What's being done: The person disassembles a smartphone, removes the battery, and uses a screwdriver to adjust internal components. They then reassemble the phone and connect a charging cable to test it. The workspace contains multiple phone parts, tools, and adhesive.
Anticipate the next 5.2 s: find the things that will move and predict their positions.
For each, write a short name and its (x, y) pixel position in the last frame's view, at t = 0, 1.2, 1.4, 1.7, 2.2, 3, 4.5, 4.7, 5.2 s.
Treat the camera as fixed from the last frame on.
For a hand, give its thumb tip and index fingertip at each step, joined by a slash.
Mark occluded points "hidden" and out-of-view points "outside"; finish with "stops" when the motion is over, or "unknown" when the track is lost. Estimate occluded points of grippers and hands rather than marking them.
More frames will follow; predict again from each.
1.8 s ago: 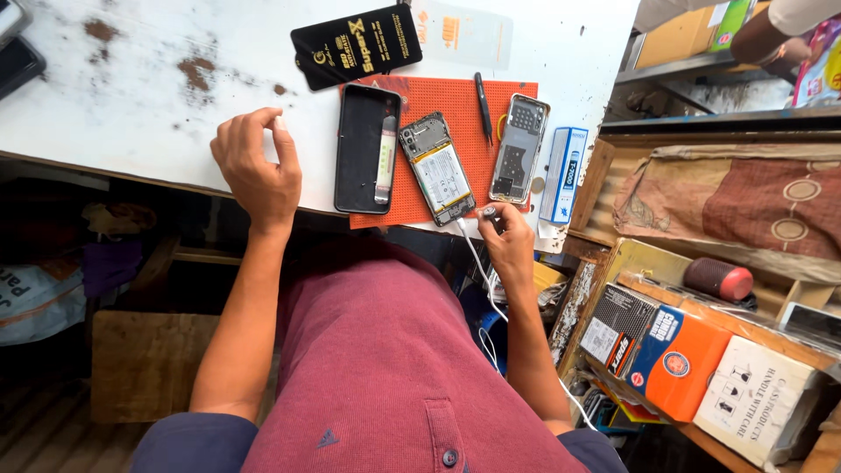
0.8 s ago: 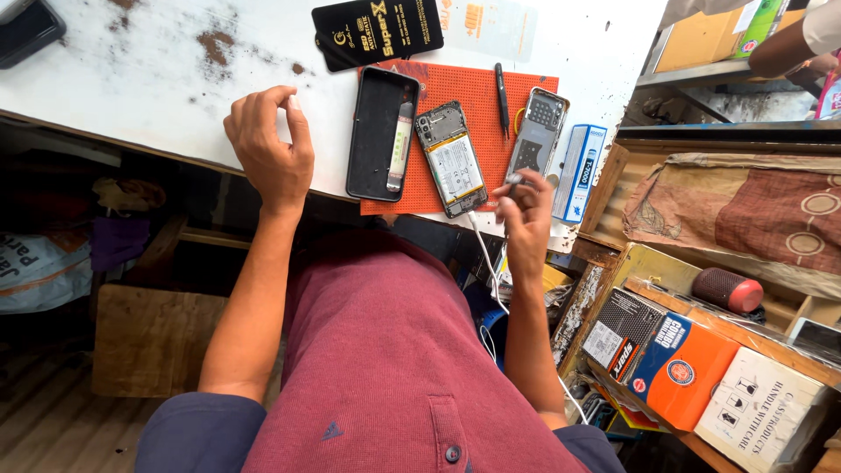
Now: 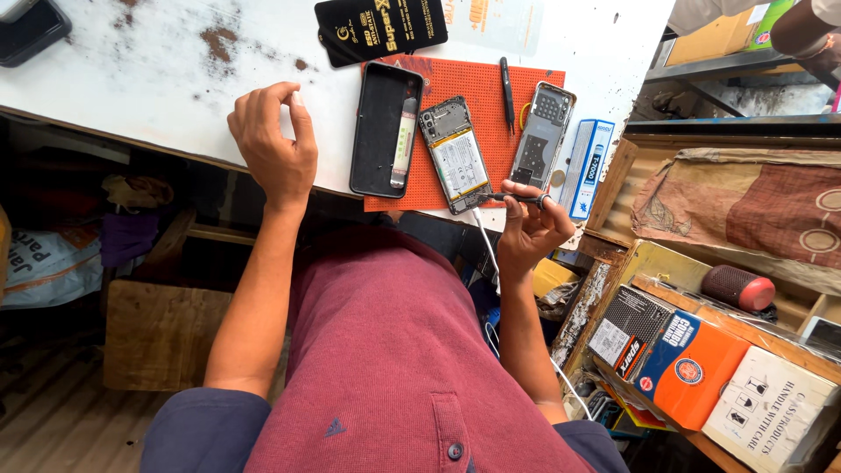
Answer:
black precision screwdriver: (516, 198) (500, 204) (499, 205) (501, 205) (502, 204) (421, 165) (368, 98) (377, 103) (362, 99)
right hand: (508, 202)/(545, 200) (498, 209)/(527, 209) (495, 206)/(524, 210) (498, 209)/(525, 211) (496, 205)/(528, 210) (414, 176)/(416, 166) (363, 116)/(374, 112) (369, 119)/(372, 108) (360, 109)/(371, 105)

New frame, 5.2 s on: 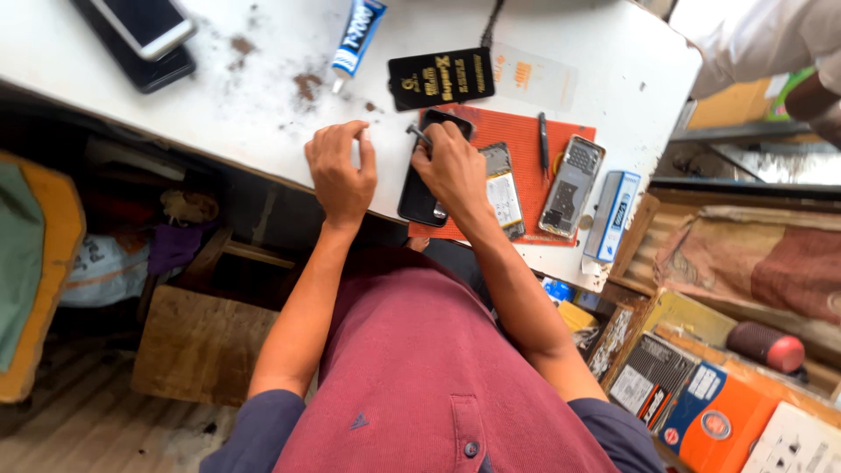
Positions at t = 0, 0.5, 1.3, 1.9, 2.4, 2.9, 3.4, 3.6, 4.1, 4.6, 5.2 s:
black precision screwdriver: (422, 138) (570, 239) (550, 241) (548, 242) (541, 242) (539, 244) (517, 241) (518, 240) (527, 229) (550, 242) (544, 241)
right hand: (419, 146)/(428, 144) (547, 237)/(549, 234) (530, 236)/(532, 235) (530, 238)/(532, 236) (525, 239)/(528, 233) (524, 238)/(528, 232) (503, 235)/(510, 233) (503, 235)/(509, 232) (522, 232)/(527, 220) (539, 243)/(578, 248) (532, 242)/(572, 246)

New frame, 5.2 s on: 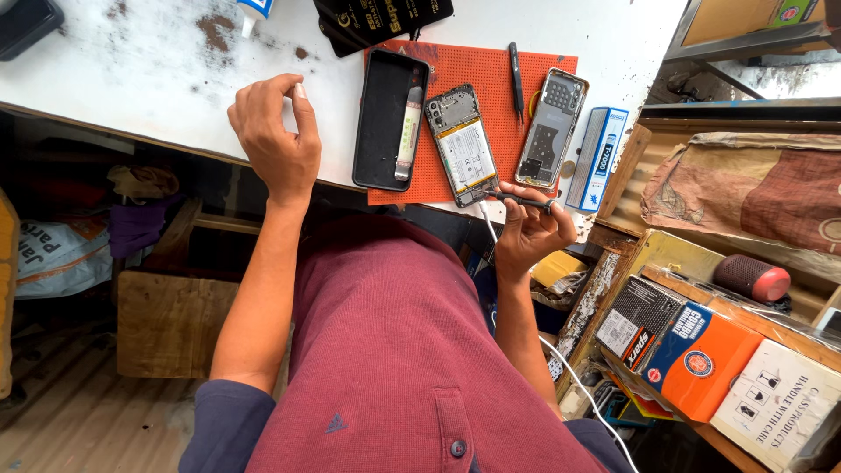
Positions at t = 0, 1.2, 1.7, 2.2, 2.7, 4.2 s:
black precision screwdriver: (520, 200) (509, 197) (502, 199) (503, 197) (497, 195) (516, 211)
left hand: (298, 89)/(300, 81) (297, 90)/(298, 83) (296, 91)/(297, 83) (297, 89)/(298, 84) (297, 89)/(298, 82) (313, 73)/(314, 68)
right hand: (508, 202)/(550, 204) (505, 203)/(532, 200) (503, 203)/(523, 201) (506, 208)/(530, 211) (498, 206)/(532, 204) (496, 195)/(528, 200)

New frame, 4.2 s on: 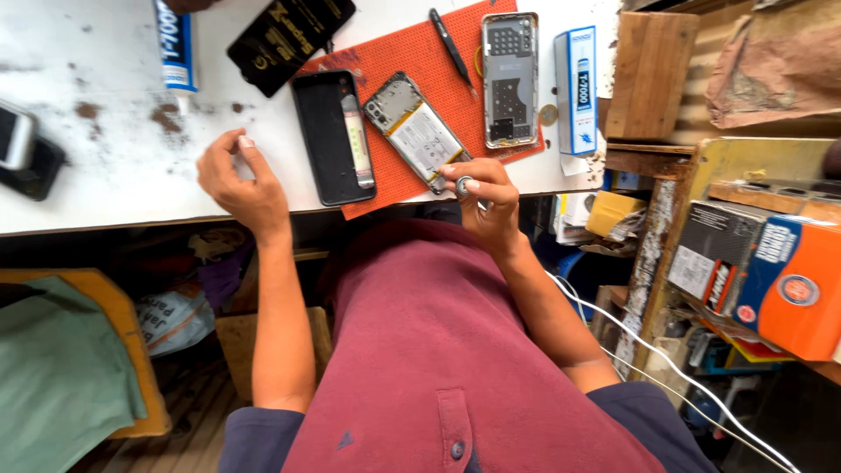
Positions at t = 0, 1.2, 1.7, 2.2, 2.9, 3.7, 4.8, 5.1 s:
black precision screwdriver: (470, 192) (428, 110) (437, 114) (443, 116) (519, 177) (546, 193) (509, 232) (508, 233)
opened smartphone with exposed battery: (417, 133) (417, 133) (397, 129) (417, 118) (441, 124) stops
black phone case: (334, 138) (335, 160) (334, 158) (342, 146) (357, 146) stops
left hand: (245, 143)/(244, 138) (313, 168)/(290, 141) (311, 165)/(289, 140) (312, 144)/(294, 122) (295, 86)/(289, 88) (406, 200)/(404, 184) (433, 203)/(443, 213) (433, 202)/(444, 212)
right hand: (451, 182)/(472, 180) (403, 132)/(449, 100) (397, 171)/(426, 110) (411, 148)/(459, 102) (495, 170)/(514, 149) (539, 196)/(594, 184) (488, 234)/(551, 238) (487, 235)/(552, 241)

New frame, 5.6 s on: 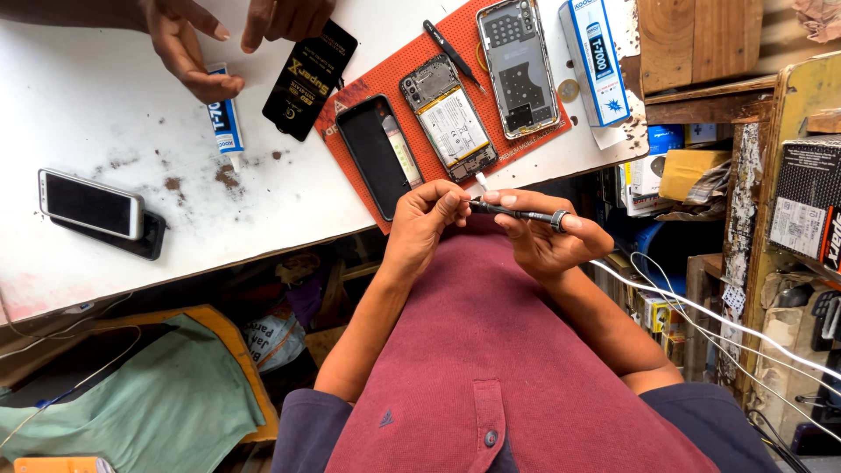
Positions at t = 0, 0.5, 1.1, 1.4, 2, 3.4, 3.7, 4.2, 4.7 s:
black precision screwdriver: (519, 214) (523, 213) (524, 211) (523, 208) (565, 168) (524, 165) (522, 164) (509, 164) (507, 164)
left hand: (454, 193)/(468, 199) (456, 193)/(468, 198) (459, 195)/(471, 200) (461, 195)/(471, 199) (502, 172)/(505, 163) (480, 166)/(493, 154) (478, 163)/(494, 151) (403, 153)/(418, 139) (301, 167)/(301, 155)
right hand: (504, 218)/(563, 217) (507, 216)/(570, 215) (505, 215)/(568, 214) (500, 213)/(568, 211) (539, 171)/(612, 166) (525, 169)/(547, 166) (524, 169)/(546, 164) (506, 169)/(528, 164) (507, 171)/(526, 161)

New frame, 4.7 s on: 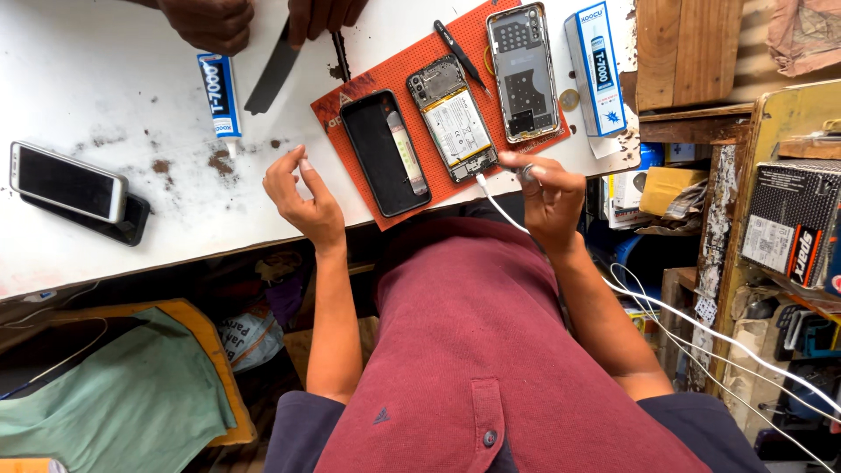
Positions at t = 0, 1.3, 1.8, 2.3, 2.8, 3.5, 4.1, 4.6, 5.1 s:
black precision screwdriver: (518, 171) (498, 192) (501, 189) (503, 190) (508, 178) (535, 173) (542, 177) (522, 196) (524, 197)
left hand: (305, 162)/(306, 149) (363, 126)/(356, 113) (364, 125)/(358, 109) (365, 116)/(357, 107) (349, 126)/(343, 123) (357, 102)/(350, 111) (375, 126)/(368, 130) (457, 199)/(466, 201) (457, 199)/(468, 201)
right hand: (517, 178)/(537, 169) (489, 189)/(512, 192) (494, 193)/(516, 191) (497, 193)/(520, 190) (503, 181)/(526, 180) (531, 177)/(567, 167) (538, 181)/(575, 171) (527, 199)/(575, 184) (529, 197)/(577, 185)

